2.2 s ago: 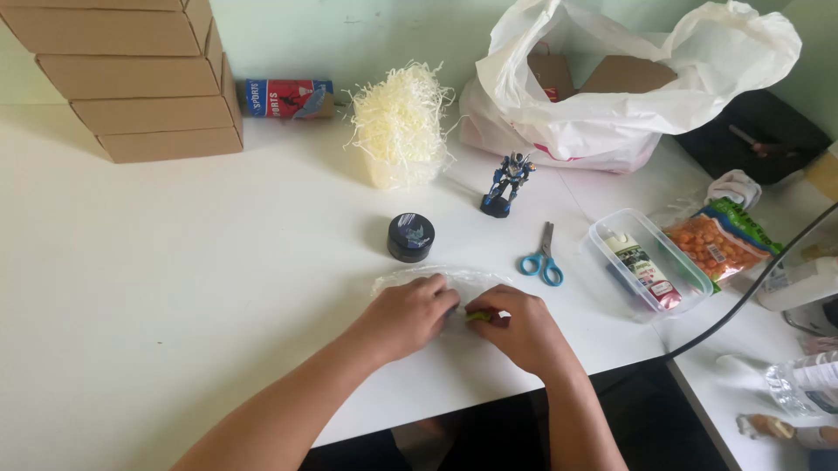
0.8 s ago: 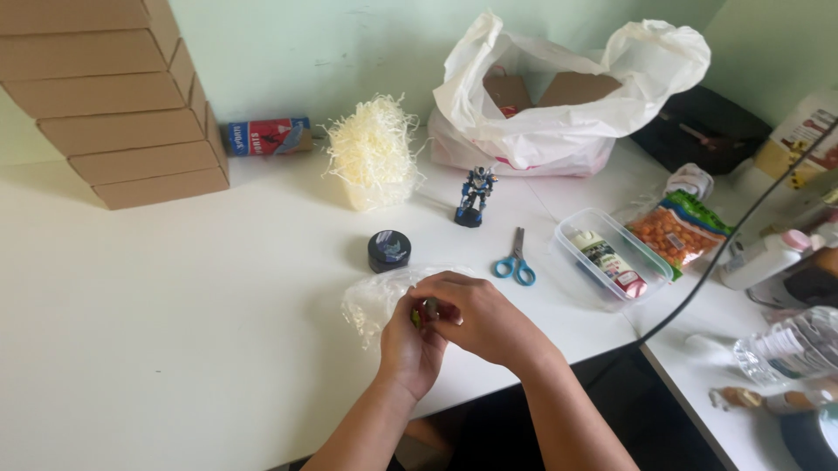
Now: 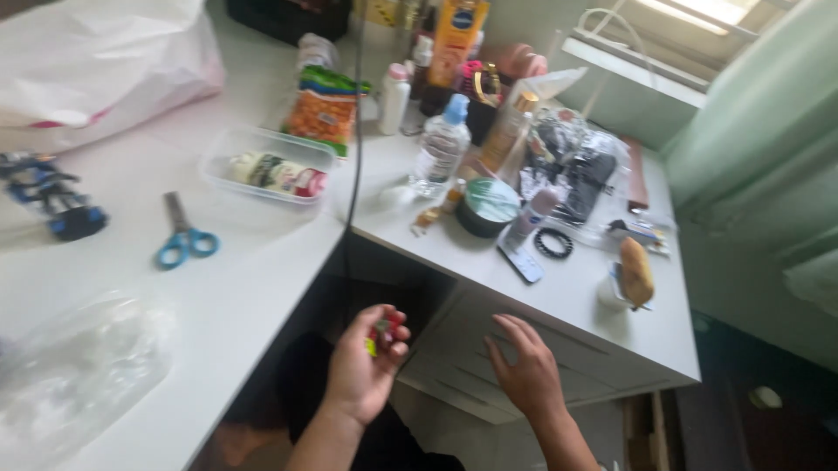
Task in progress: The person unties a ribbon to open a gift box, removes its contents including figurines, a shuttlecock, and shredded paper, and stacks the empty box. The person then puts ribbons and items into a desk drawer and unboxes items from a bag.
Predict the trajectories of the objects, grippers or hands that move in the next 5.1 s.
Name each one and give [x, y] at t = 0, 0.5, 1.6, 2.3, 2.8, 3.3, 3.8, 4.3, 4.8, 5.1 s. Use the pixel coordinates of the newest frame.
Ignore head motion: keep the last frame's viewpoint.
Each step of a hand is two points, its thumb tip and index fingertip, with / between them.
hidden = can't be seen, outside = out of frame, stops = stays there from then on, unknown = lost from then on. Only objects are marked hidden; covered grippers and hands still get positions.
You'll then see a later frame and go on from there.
small colorful clips: [381, 335] [472, 336] [528, 350] hidden hidden hidden hidden hidden hidden hidden
clear plastic bag: [76, 377] [76, 377] [76, 377] [76, 377] [76, 377] [121, 335] [273, 366] [408, 462] [468, 440] [474, 388]
white drawer with pens and a bowl: [537, 343] [583, 346] [553, 421] [559, 390] [471, 356] [482, 362] [493, 367] [553, 382] [570, 347] [581, 335]
left hand: [375, 306]/[388, 310] [471, 311]/[481, 322] [535, 324]/[536, 335] [563, 338]/[552, 344] [346, 336]/[345, 319] [5, 435]/outside [190, 433]/[166, 437] [376, 422]/[376, 395] [454, 382]/[466, 359] [456, 339]/[485, 321]
right hand: [488, 341]/[496, 315] [517, 346]/[537, 321] outside outside/[480, 470] [394, 429]/[384, 406] [122, 353]/[141, 281] outside/[344, 459] [435, 449]/[424, 416] [480, 362]/[498, 359] [519, 362]/[520, 346]

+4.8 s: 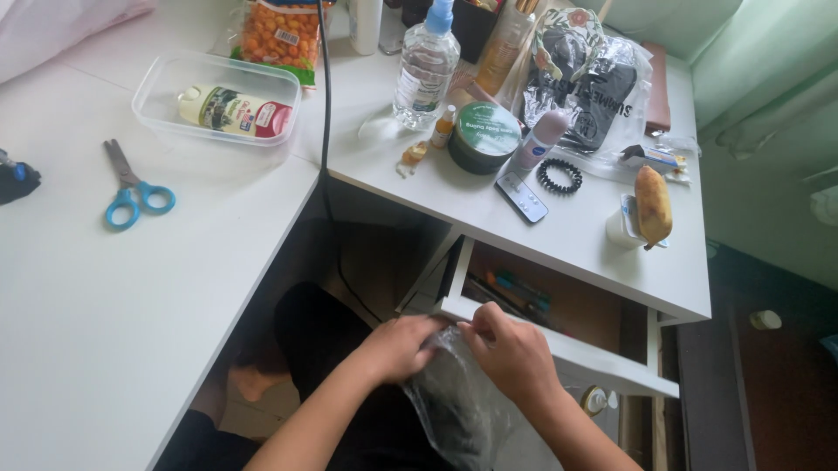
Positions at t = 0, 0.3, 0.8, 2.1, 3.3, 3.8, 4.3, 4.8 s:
clear plastic bag: [456, 399] [463, 344] [476, 316] [452, 355] [513, 334] [486, 339] [483, 322] [528, 367]
white drawer with pens and a bowl: [557, 321] [567, 299] [578, 276] stops
white drawer with plastic bags: hidden hidden [550, 316] [525, 348] stops
left hand: [436, 349]/[448, 324] [437, 302]/[467, 280] [434, 279]/[471, 256] [429, 290]/[414, 299] [469, 317]/[459, 254] [445, 298]/[455, 295] [412, 307]/[411, 281] [474, 324]/[476, 320]
right hand: [462, 330]/[480, 325] [505, 321]/[505, 303] [511, 332]/[509, 287] [496, 445]/[490, 411] [504, 282]/[504, 273] [552, 336]/[569, 286] [562, 306]/[562, 288] [565, 311]/[553, 289]

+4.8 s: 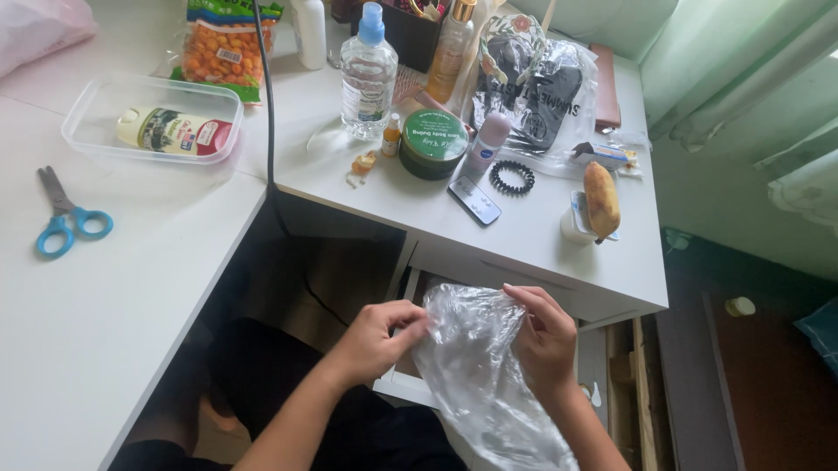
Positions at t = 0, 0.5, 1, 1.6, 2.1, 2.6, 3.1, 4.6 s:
clear plastic bag: [482, 366] [474, 379] [453, 342] [461, 336] [483, 324] [477, 330] [462, 320] hidden
white drawer with plastic bags: [478, 353] [478, 353] [478, 353] [478, 353] [478, 353] [478, 353] [478, 353] [444, 312]
left hand: [429, 327]/[433, 323] [435, 353]/[436, 359] [402, 312]/[396, 317] [456, 312]/[452, 280] [473, 324]/[483, 308] [460, 311]/[462, 305] [445, 308]/[443, 280] [415, 290]/[415, 296]
right hand: [522, 308]/[508, 287] [514, 320]/[504, 300] [541, 304]/[535, 293] [491, 314]/[497, 314] [499, 321]/[509, 292] [496, 328]/[505, 300] [472, 344]/[488, 295] [477, 319]/[483, 299]

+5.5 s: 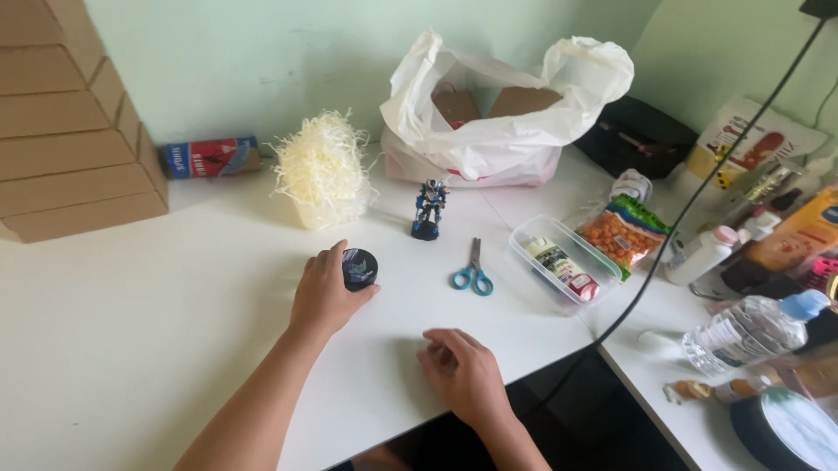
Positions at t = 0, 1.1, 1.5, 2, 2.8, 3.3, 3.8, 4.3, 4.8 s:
round black jar: [357, 270] [599, 268] [587, 267] [586, 266] hidden hidden hidden hidden hidden
white shopping bag with pink print: [487, 131] [487, 131] [487, 131] [487, 131] [503, 144] [502, 148] [501, 150] [506, 154] [511, 159]
plain brown cardboard box: [524, 102] [524, 102] [524, 102] [524, 102] [524, 102] [510, 117] [514, 114] [512, 133] [518, 136]
left hand: [377, 291]/[343, 242] [548, 326]/[540, 280] [551, 323]/[545, 276] [547, 307]/[541, 284] [477, 169]/[460, 128] [501, 155]/[479, 153] [505, 129]/[483, 142] [502, 140]/[483, 149] [507, 175]/[496, 167]
right hand: [423, 357]/[427, 338] [586, 269]/[618, 248] [570, 267]/[602, 246] [569, 257]/[593, 234] [521, 179]/[542, 140] [502, 173]/[524, 142] [514, 168]/[531, 146] [548, 158]/[553, 157] [522, 138]/[549, 166]

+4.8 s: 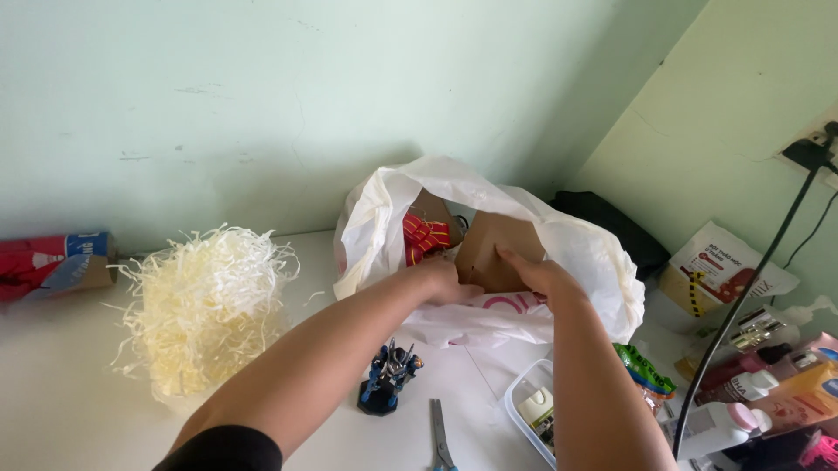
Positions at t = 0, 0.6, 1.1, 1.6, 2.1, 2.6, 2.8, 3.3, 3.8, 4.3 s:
white shopping bag with pink print: [484, 268] [476, 266] [460, 262] [462, 276] stops
plain brown cardboard box: [500, 253] [464, 253] [506, 301] stops
brown cardboard gift box: [429, 218] [429, 218] [419, 245] [415, 249] [418, 246] [417, 247] [422, 266] [457, 245] [469, 437] outside
red ribbon with bow: [424, 237] [424, 237] [425, 254] [417, 250] [417, 249] [416, 263] [418, 292] [524, 289] outside outside
left hand: [482, 294]/[465, 274] [440, 303]/[439, 293] [392, 253]/[393, 253] [383, 245]/[381, 244] [396, 218]/[395, 219] [423, 200]/[421, 212] [424, 223]/[411, 214] [418, 282]/[422, 211] [348, 408]/[367, 350] outside
right hand: [500, 248]/[527, 276] [468, 219]/[484, 215] [435, 221]/[441, 221] [428, 219]/[441, 214] [432, 217]/[443, 212] [416, 262]/[427, 214] [423, 259]/[428, 227] [497, 277]/[517, 209] outside/[579, 347] outside

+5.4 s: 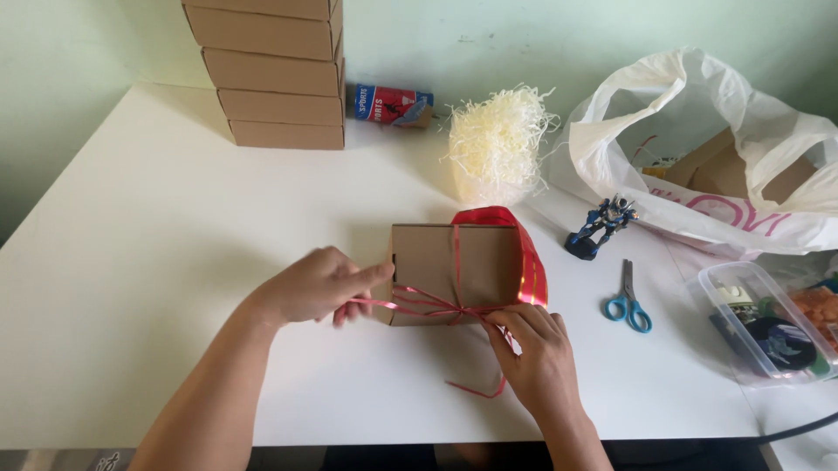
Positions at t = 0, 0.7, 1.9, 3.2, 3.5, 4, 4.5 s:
brown cardboard gift box: [454, 273] [454, 273] [456, 267] [447, 278] [447, 278] [448, 271] [472, 249]
red ribbon with bow: [474, 294] [473, 301] [501, 245] [469, 224] [466, 221] [456, 212] [360, 266]
left hand: [392, 276]/[356, 314] [359, 270]/[334, 295] [424, 285]/[417, 253] [292, 179]/[261, 141] [311, 190]/[309, 182] [417, 267]/[396, 226] [390, 255]/[378, 198]
right hand: [489, 326]/[492, 318] [516, 328]/[520, 323] [521, 324]/[540, 297] [474, 336]/[487, 323] [501, 292]/[527, 297] [493, 282]/[507, 270] [509, 286]/[532, 235]

